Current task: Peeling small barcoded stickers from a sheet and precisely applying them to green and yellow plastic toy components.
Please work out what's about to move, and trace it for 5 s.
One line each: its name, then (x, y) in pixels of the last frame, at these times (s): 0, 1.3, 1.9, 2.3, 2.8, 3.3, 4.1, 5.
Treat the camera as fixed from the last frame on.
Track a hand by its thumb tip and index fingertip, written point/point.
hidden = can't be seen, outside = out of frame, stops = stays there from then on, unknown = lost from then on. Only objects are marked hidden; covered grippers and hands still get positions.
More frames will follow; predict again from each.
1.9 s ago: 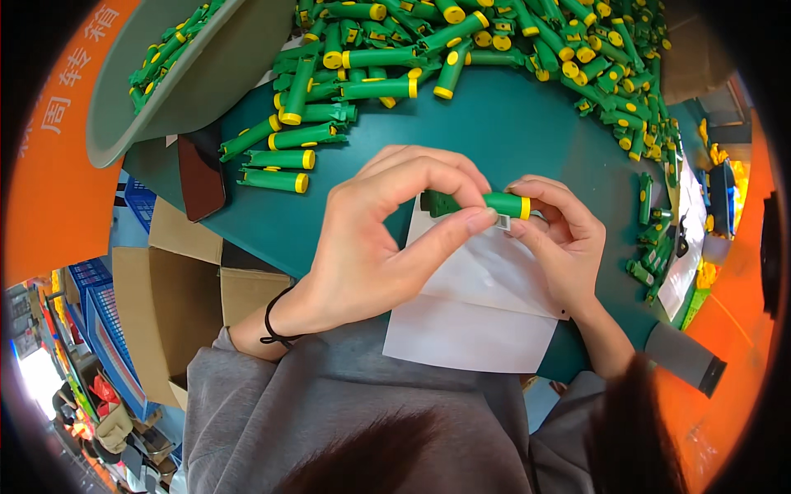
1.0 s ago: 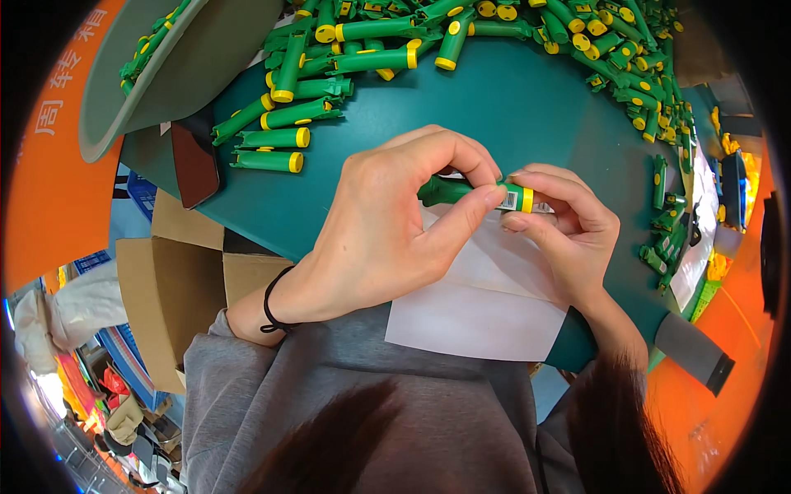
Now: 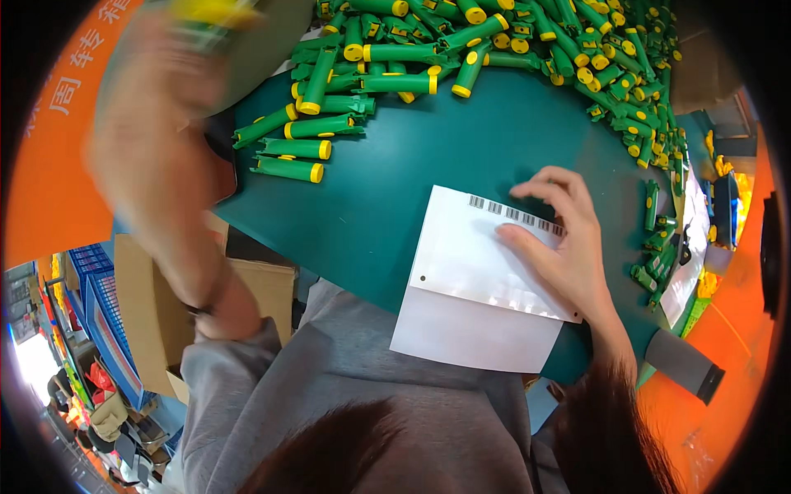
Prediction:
white sticker backing sheet: (482, 284) (452, 277) (452, 277) (452, 277) (452, 277) (456, 274) (463, 285) (463, 285)
green toy tube with yellow cap: (397, 84) (391, 84) (443, 183) (442, 185) (435, 190) hidden hidden hidden
green toy tube with yellow cap: (473, 35) (473, 35) (473, 35) (473, 35) (473, 35) (473, 35) (473, 35) (488, 201)
small barcode sticker: (477, 203) (430, 167) (484, 191) (481, 195) (477, 200) hidden hidden hidden
small barcode sticker: (494, 207) (494, 207) (494, 207) (494, 207) (494, 207) (494, 207) (459, 196) (507, 212)
left hand: (174, 66)/(183, 38) (414, 175)/(403, 160) (462, 192)/(462, 180) (460, 193)/(457, 184) (458, 180)/(449, 178) (137, 43)/(146, 29) (439, 196)/(449, 182) (482, 210)/(481, 195)
right hand: (506, 234)/(517, 201) (448, 114)/(433, 88) (484, 214)/(490, 167) (481, 216)/(487, 171) (485, 219)/(488, 178) (494, 220)/(506, 184) (485, 142)/(493, 138) (510, 229)/(524, 191)

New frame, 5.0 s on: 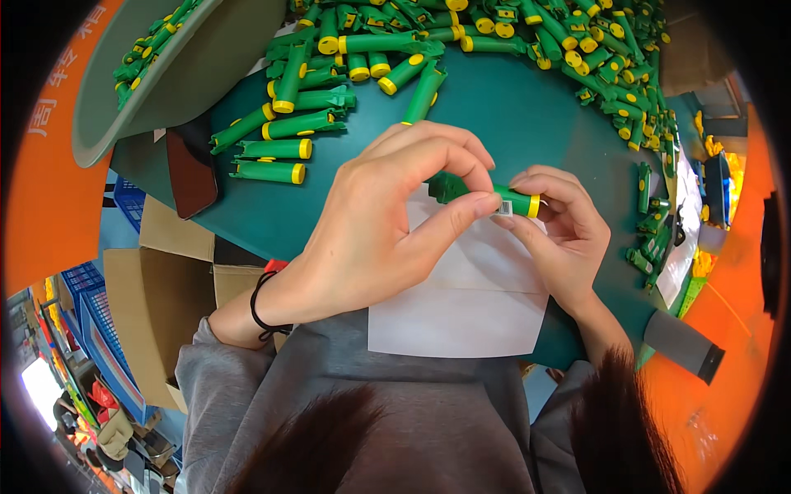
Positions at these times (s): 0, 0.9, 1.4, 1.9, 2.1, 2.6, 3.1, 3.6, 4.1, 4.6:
green toy tube with yellow cap: (484, 196) (478, 216) hidden hidden hidden hidden hidden hidden hidden hidden
green toy tube with yellow cap: (424, 95) (424, 95) (424, 95) (424, 95) (424, 95) (470, 116) (494, 195) (484, 205) (477, 213) hidden
small barcode sticker: (464, 192) (464, 192) (464, 192) (460, 199) (459, 200) (438, 158) (523, 208) (513, 211) (497, 219) hidden
left hand: (477, 205)/(475, 189) (506, 219)/(492, 213) (112, 28)/(106, 24) (438, 217)/(457, 201) (438, 202)/(448, 193) (412, 164)/(408, 141) (500, 206)/(497, 193) (484, 207)/(482, 195) (497, 192)/(486, 202) (433, 192)/(444, 163)
right hand: (504, 221)/(518, 182) (504, 232)/(519, 182) (496, 219)/(505, 192) (494, 207)/(498, 200) (480, 172)/(484, 148) (489, 144)/(496, 112) (520, 225)/(534, 183) (515, 227)/(522, 186) (514, 233)/(522, 183) (503, 212)/(509, 199)

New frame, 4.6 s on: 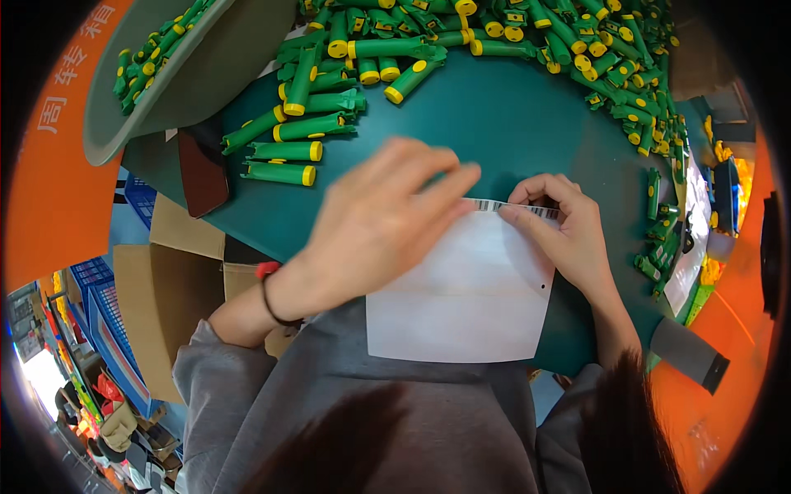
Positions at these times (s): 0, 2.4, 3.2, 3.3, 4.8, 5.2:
white sticker backing sheet: (459, 283) (447, 289) (447, 289) (447, 289) (442, 278) (444, 278)
green toy tube with yellow cap: (413, 78) (486, 207) (488, 209) (485, 208) hidden hidden
small barcode sticker: (480, 205) (515, 211) (510, 213) (510, 213) hidden hidden
left hand: (441, 195)/(452, 166) (496, 208)/(493, 196) (507, 230)/(506, 216) (504, 227)/(504, 217) (466, 214)/(481, 193) (468, 211)/(478, 199)
right hand: (511, 217)/(517, 203) (512, 233)/(522, 182) (509, 234)/(514, 190) (506, 236)/(512, 191) (517, 210)/(522, 208) (518, 211)/(523, 207)

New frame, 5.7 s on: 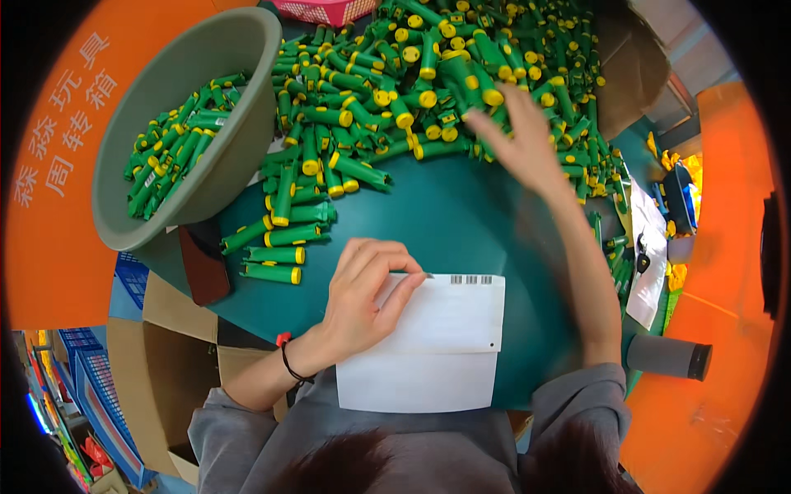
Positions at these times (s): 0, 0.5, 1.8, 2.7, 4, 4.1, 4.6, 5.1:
green toy tube with yellow cap: hidden (524, 184) (461, 274) (451, 296) hidden hidden hidden hidden
small barcode sticker: (428, 275) (434, 250) (465, 294) (474, 297) hidden hidden hidden hidden
small barcode sticker: (456, 279) (456, 279) (456, 279) (456, 279) (456, 279) (456, 279) (452, 280) (439, 276)
left hand: (414, 279)/(411, 272) (423, 281)/(423, 251) (438, 295)/(437, 283) (452, 298)/(450, 289) (368, 238)/(372, 217) (426, 289)/(446, 265) (432, 290)/(436, 279) (426, 281)/(423, 272)
right hand: (473, 123)/(492, 89) (520, 90)/(545, 66) (483, 294)/(491, 261) (472, 313)/(479, 276) (476, 286)/(476, 271) (478, 282)/(473, 272) (476, 283)/(468, 277) (527, 218)/(519, 198)

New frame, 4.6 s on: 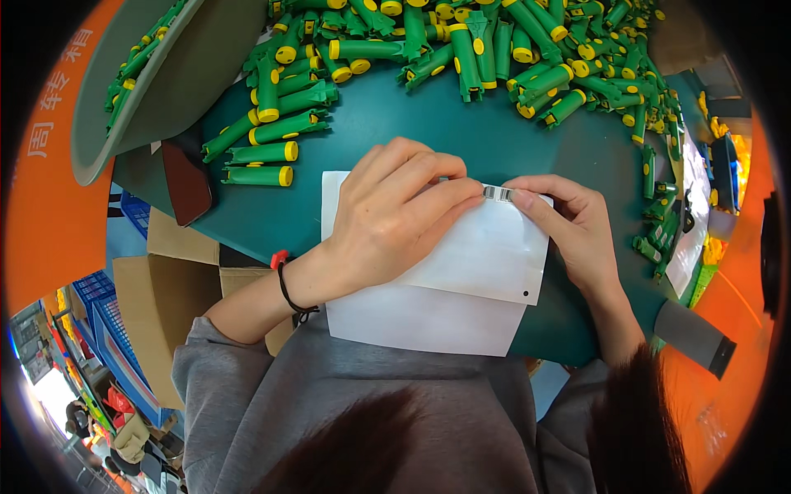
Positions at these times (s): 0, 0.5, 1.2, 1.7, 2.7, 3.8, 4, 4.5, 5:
green toy tube with yellow cap: (565, 107) (561, 107) (501, 197) (494, 201) (492, 209) hidden hidden hidden hidden
green toy tube with yellow cap: (546, 83) (546, 83) (546, 83) (546, 83) (546, 83) (546, 83) (546, 83) (546, 83) (527, 132)
small barcode sticker: (488, 191) (472, 184) (504, 108) (528, 212) hidden hidden hidden hidden hidden
small barcode sticker: (504, 194) (504, 194) (504, 194) (504, 194) (504, 194) (504, 194) (504, 202) (495, 201) (495, 176)
left hand: (462, 201)/(468, 187) (455, 189)/(452, 176) (484, 218)/(478, 109) (501, 212)/(498, 197) (511, 215)/(493, 198) (472, 212)/(495, 188) (467, 210)/(490, 194) (473, 200)/(470, 188) (468, 179)/(460, 164)
right hand: (517, 200)/(507, 191) (584, 133)/(577, 106) (521, 218)/(513, 172) (518, 226)/(522, 174) (518, 236)/(520, 185) (523, 202)/(508, 195) (522, 200)/(508, 194) (536, 180)/(524, 167) (553, 152)/(553, 117)

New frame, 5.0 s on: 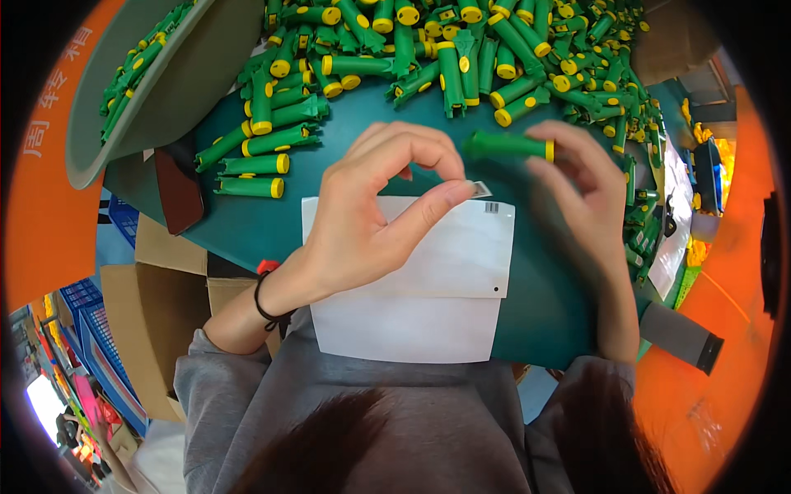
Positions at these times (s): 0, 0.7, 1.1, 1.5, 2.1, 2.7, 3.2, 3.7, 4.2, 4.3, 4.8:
green toy tube with yellow cap: (510, 147) (481, 227) (479, 231) (469, 217) hidden hidden hidden hidden hidden hidden hidden
green toy tube with yellow cap: hidden hidden hidden hidden hidden hidden hidden (572, 86) (503, 196) (499, 199) (494, 213)
small barcode sticker: (480, 189) (504, 228) (504, 226) (492, 206) hidden hidden hidden hidden hidden hidden hidden
small barcode sticker: (492, 207) (492, 207) (492, 207) (492, 207) (492, 207) (490, 210) (487, 212) (478, 190) (524, 216) (524, 216) (520, 223)
left hand: (454, 192)/(447, 177) (478, 227)/(477, 212) (486, 224)/(488, 198) (495, 210)/(489, 215) (462, 228)/(493, 201) (461, 219)/(481, 202) (465, 215)/(468, 206) (459, 195)/(454, 185) (486, 216)/(490, 202) (490, 217)/(492, 204) (490, 221)/(491, 209)
right hand: (536, 165)/(536, 131) (507, 246)/(511, 201) (508, 250)/(511, 203) (504, 238)/(505, 187) (509, 214)/(505, 204) (509, 213)/(502, 202) (505, 213)/(500, 203) (576, 99)/(566, 70) (528, 227)/(538, 179) (525, 232)/(535, 184) (517, 248)/(529, 197)

